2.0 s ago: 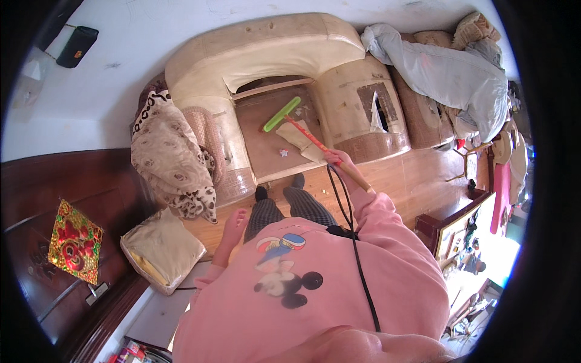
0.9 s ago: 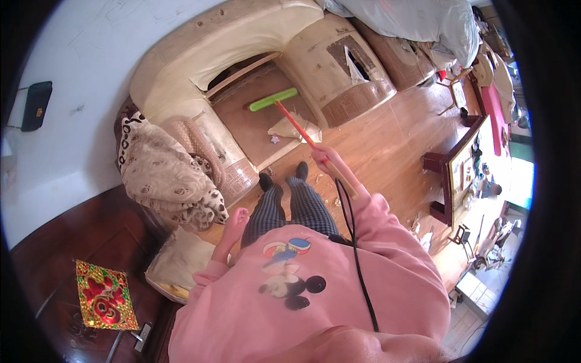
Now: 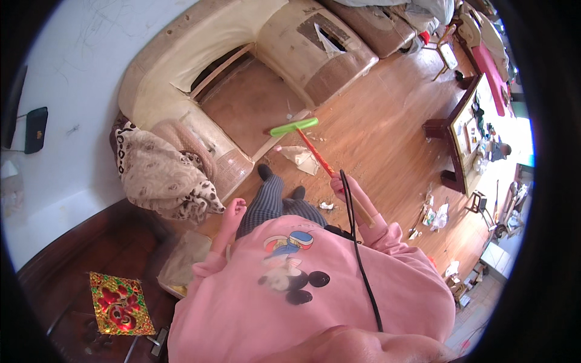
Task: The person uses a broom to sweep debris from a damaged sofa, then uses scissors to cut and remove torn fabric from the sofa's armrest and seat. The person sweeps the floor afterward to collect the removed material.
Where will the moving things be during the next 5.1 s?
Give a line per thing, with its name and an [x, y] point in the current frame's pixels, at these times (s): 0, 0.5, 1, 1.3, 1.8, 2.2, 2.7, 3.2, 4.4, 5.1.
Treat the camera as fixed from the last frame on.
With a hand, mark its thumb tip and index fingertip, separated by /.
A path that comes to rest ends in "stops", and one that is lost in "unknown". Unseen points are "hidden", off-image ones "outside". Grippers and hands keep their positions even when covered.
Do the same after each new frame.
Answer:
green broom with orange handle: [310, 146] [295, 138] [296, 137] [291, 132] [286, 134] [289, 142] [298, 150] [274, 141] [304, 142] [298, 137]
left hand: [245, 207]/[244, 203] [239, 217]/[237, 211] [247, 220]/[245, 215] [253, 205]/[251, 200] [295, 151]/[295, 152] [303, 166]/[300, 167] [307, 174]/[306, 175] [286, 164]/[287, 164] [311, 171]/[311, 172] [302, 156]/[304, 158]
right hand: [333, 171]/[335, 175] [299, 146]/[302, 148] [306, 154]/[311, 157] [294, 151]/[297, 153] [293, 166]/[294, 169] [306, 191]/[311, 195] [312, 197]/[314, 200] [301, 186]/[300, 188] [319, 199]/[319, 195] [310, 180]/[308, 175]

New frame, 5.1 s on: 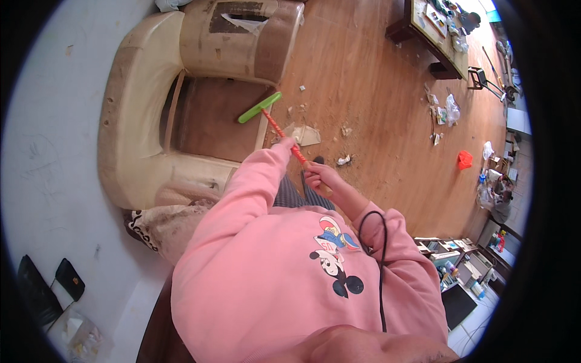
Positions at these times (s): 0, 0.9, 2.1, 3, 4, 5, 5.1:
green broom with orange handle: [277, 128] [289, 136] [326, 121] [333, 126] [316, 154] [307, 191] [309, 199]
left hand: [293, 139]/[295, 139] [310, 152]/[311, 154] [279, 240]/[280, 240] [293, 243]/[293, 241] [296, 268]/[296, 266] [301, 266]/[301, 265] [301, 265]/[302, 264]
right hand: [310, 166]/[305, 162] [324, 187]/[320, 175] [348, 152]/[343, 149] [364, 155]/[359, 149] [345, 180]/[340, 175] [343, 203]/[337, 202] [348, 208]/[344, 207]

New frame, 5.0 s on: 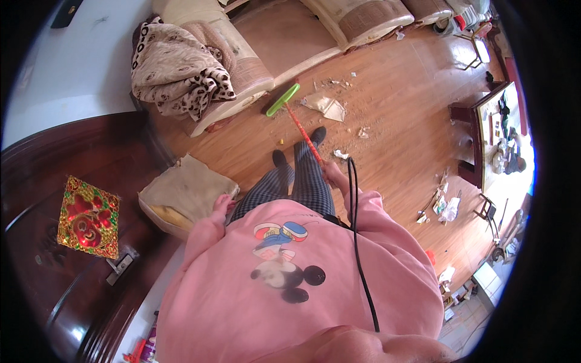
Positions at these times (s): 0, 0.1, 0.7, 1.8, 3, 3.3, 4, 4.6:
green broom with orange handle: [300, 127] [296, 132] [260, 163] [355, 173] [269, 151] [295, 141] [312, 121] [369, 155]
large tan torn scrap: [327, 107] [327, 107] [327, 107] [327, 107] [327, 107] [327, 107] [327, 107] [383, 155]
left hand: [229, 195]/[230, 195] [230, 195]/[232, 195] [239, 203]/[239, 202] [248, 199]/[246, 196] [204, 184]/[202, 181] [207, 175]/[206, 170] [209, 159]/[209, 156] [216, 148]/[215, 146]
right hand: [321, 167]/[317, 163] [324, 172]/[319, 170] [289, 188]/[289, 185] [366, 204]/[365, 199] [286, 169]/[286, 168] [311, 168]/[310, 165] [325, 142]/[325, 143] [364, 175]/[364, 173]

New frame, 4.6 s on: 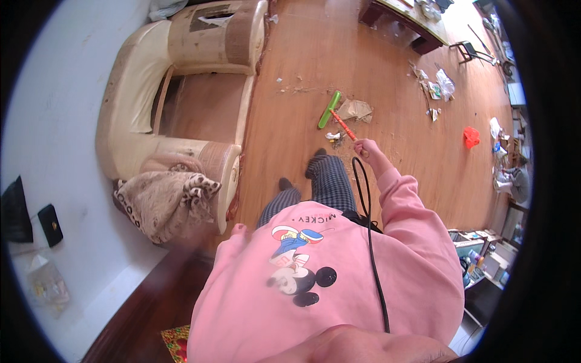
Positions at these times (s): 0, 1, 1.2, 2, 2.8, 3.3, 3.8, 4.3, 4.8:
green broom with orange handle: [342, 124] [344, 87] [365, 85] [289, 48] [289, 29] [336, 29] [316, 10] [308, 17] [302, 14]
large tan torn scrap: [354, 111] [375, 88] [374, 94] [371, 108] stops
left hand: [245, 226]/[243, 225] [233, 158]/[231, 157] [237, 139]/[235, 137] [214, 104]/[213, 104] [232, 82]/[232, 83] [234, 73]/[233, 75] [245, 53]/[244, 53] [237, 60]/[235, 62] [240, 56]/[239, 57]
right hand: [354, 140]/[353, 139] [360, 107]/[360, 107] [371, 103]/[371, 102] [307, 61]/[308, 61] [311, 45]/[309, 45] [354, 47]/[353, 46] [338, 29]/[336, 29] [323, 33]/[320, 34] [318, 29]/[316, 30]

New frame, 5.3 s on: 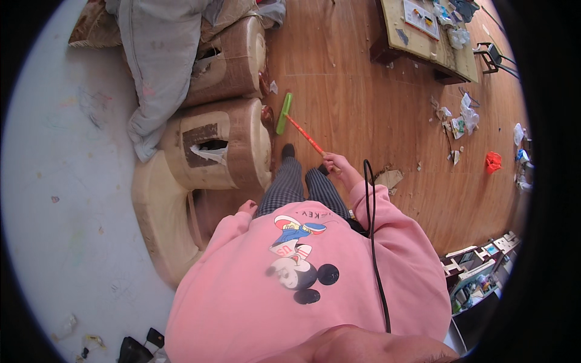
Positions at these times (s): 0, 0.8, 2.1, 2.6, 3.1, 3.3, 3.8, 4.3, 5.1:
green broom with orange handle: [301, 131] [293, 92] [360, 156] [426, 164] [414, 206] [384, 230] [364, 232] [408, 221] [421, 195]
large tan torn scrap: [389, 179] [389, 179] [389, 179] [389, 179] [389, 179] [389, 179] [389, 179] [408, 168] [419, 158]
crumpled white tissue: [273, 87] hidden [355, 129] [420, 150] [442, 155] stops
crumpled white and yellow wrapper: hidden hidden hidden hidden hidden [361, 216] [361, 216] [419, 206] [452, 202]
left hand: [256, 205]/[254, 203] [240, 207]/[239, 205] [259, 154]/[255, 149] [298, 128]/[299, 123] [354, 99]/[352, 97] [363, 101]/[360, 100] [346, 92]/[345, 89] [350, 113]/[351, 110] [321, 111]/[321, 105]
right hand: [326, 157]/[324, 153] [309, 116]/[309, 115] [360, 177]/[362, 176] [408, 181]/[406, 183] [376, 231]/[375, 235] [356, 241]/[353, 247] [360, 224]/[358, 229] [390, 222]/[387, 227] [407, 196]/[404, 201]

